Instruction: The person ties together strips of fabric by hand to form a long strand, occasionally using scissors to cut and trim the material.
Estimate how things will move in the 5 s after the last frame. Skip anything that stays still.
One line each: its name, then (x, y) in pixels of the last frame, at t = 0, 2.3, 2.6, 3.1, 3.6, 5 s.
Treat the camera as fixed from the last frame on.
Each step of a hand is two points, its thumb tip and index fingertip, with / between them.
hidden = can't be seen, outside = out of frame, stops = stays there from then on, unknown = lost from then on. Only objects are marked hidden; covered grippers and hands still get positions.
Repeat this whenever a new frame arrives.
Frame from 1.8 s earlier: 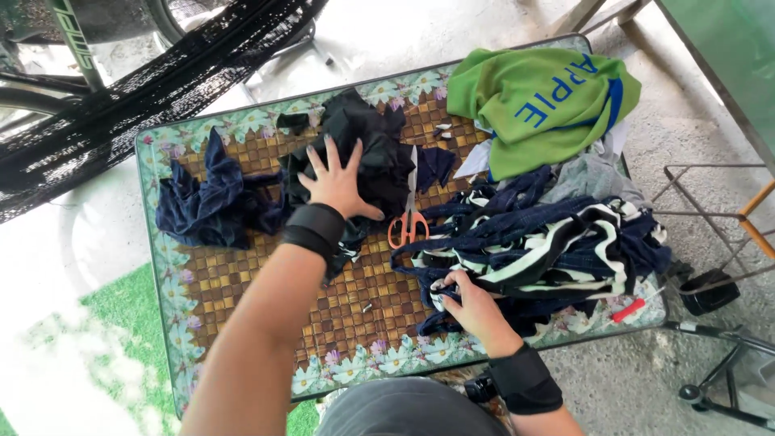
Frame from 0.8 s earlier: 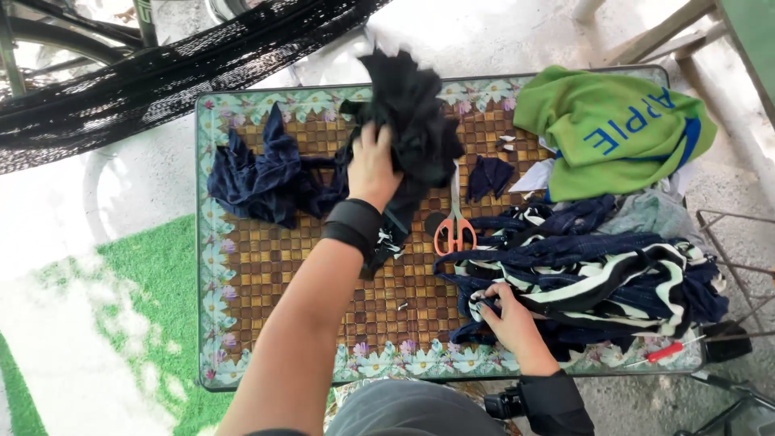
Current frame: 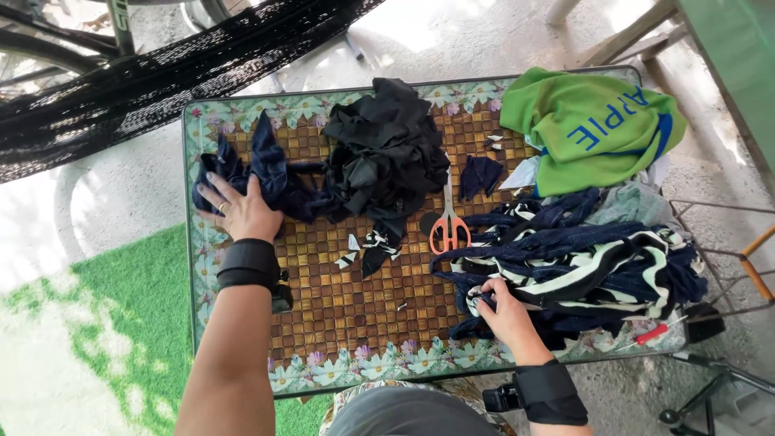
black fabric bundle: (384, 151) hidden (657, 103) (622, 122) stops
navy fabric bundle: (260, 176) (260, 176) (260, 176) (260, 176) (275, 185) (298, 279)
navy fabric strip strand: (481, 299) (489, 294) (499, 289) (491, 294) stops
right hand: (476, 302)/(486, 288) (495, 308)/(490, 288) (490, 298)/(484, 277) (495, 303)/(487, 277) (488, 299)/(488, 285) (487, 301)/(491, 287)

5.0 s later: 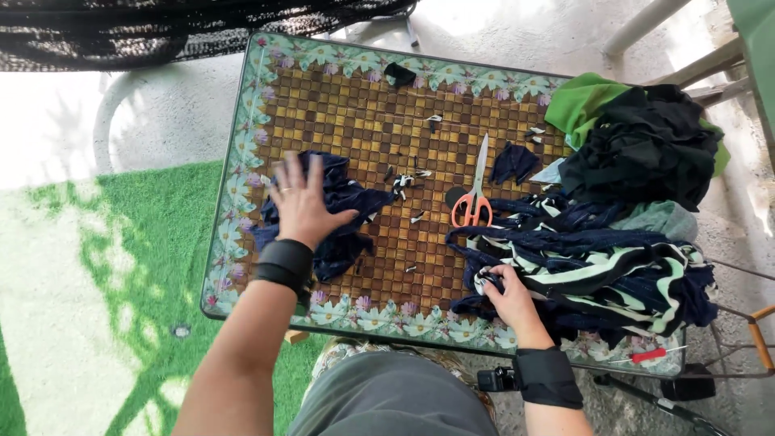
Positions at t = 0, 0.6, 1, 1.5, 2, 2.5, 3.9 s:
navy fabric strip strand: (488, 281) (495, 283) (508, 289) (428, 242) (429, 250) (452, 286) (455, 286)
left hand: (352, 217)/(318, 159) (385, 185)/(382, 185) (390, 204)/(391, 201) (399, 238)/(406, 235) (417, 248)/(417, 239) (434, 293)/(439, 290) (429, 279)/(428, 273)
right hand: (484, 285)/(491, 274) (487, 290)/(501, 275) (511, 291)/(515, 283) (434, 249)/(434, 241) (430, 258)/(433, 245) (451, 254)/(450, 263) (438, 294)/(444, 278)

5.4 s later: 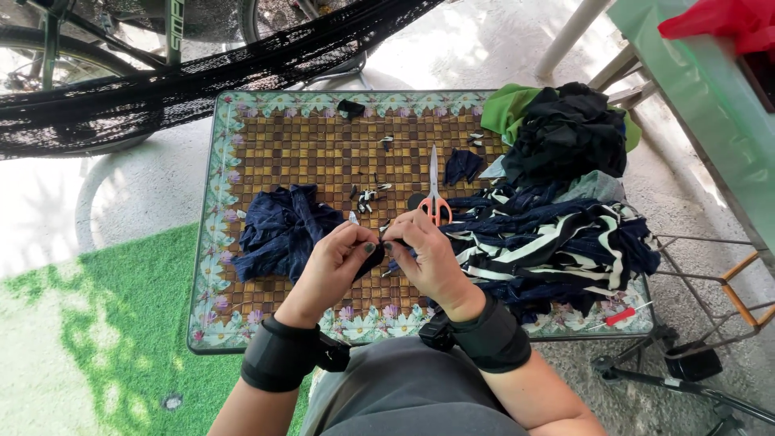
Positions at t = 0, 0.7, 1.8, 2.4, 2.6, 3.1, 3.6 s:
left hand: (368, 247)/(373, 244) (371, 251)/(373, 252) (360, 257)/(364, 250) (356, 255)/(355, 242) (357, 259)/(362, 249) stops
right hand: (390, 246)/(387, 236) (380, 260)/(384, 255) (376, 261)/(377, 248) (371, 262)/(374, 253) (371, 264)/(374, 254) (368, 264)/(369, 253) (365, 259)/(368, 249)

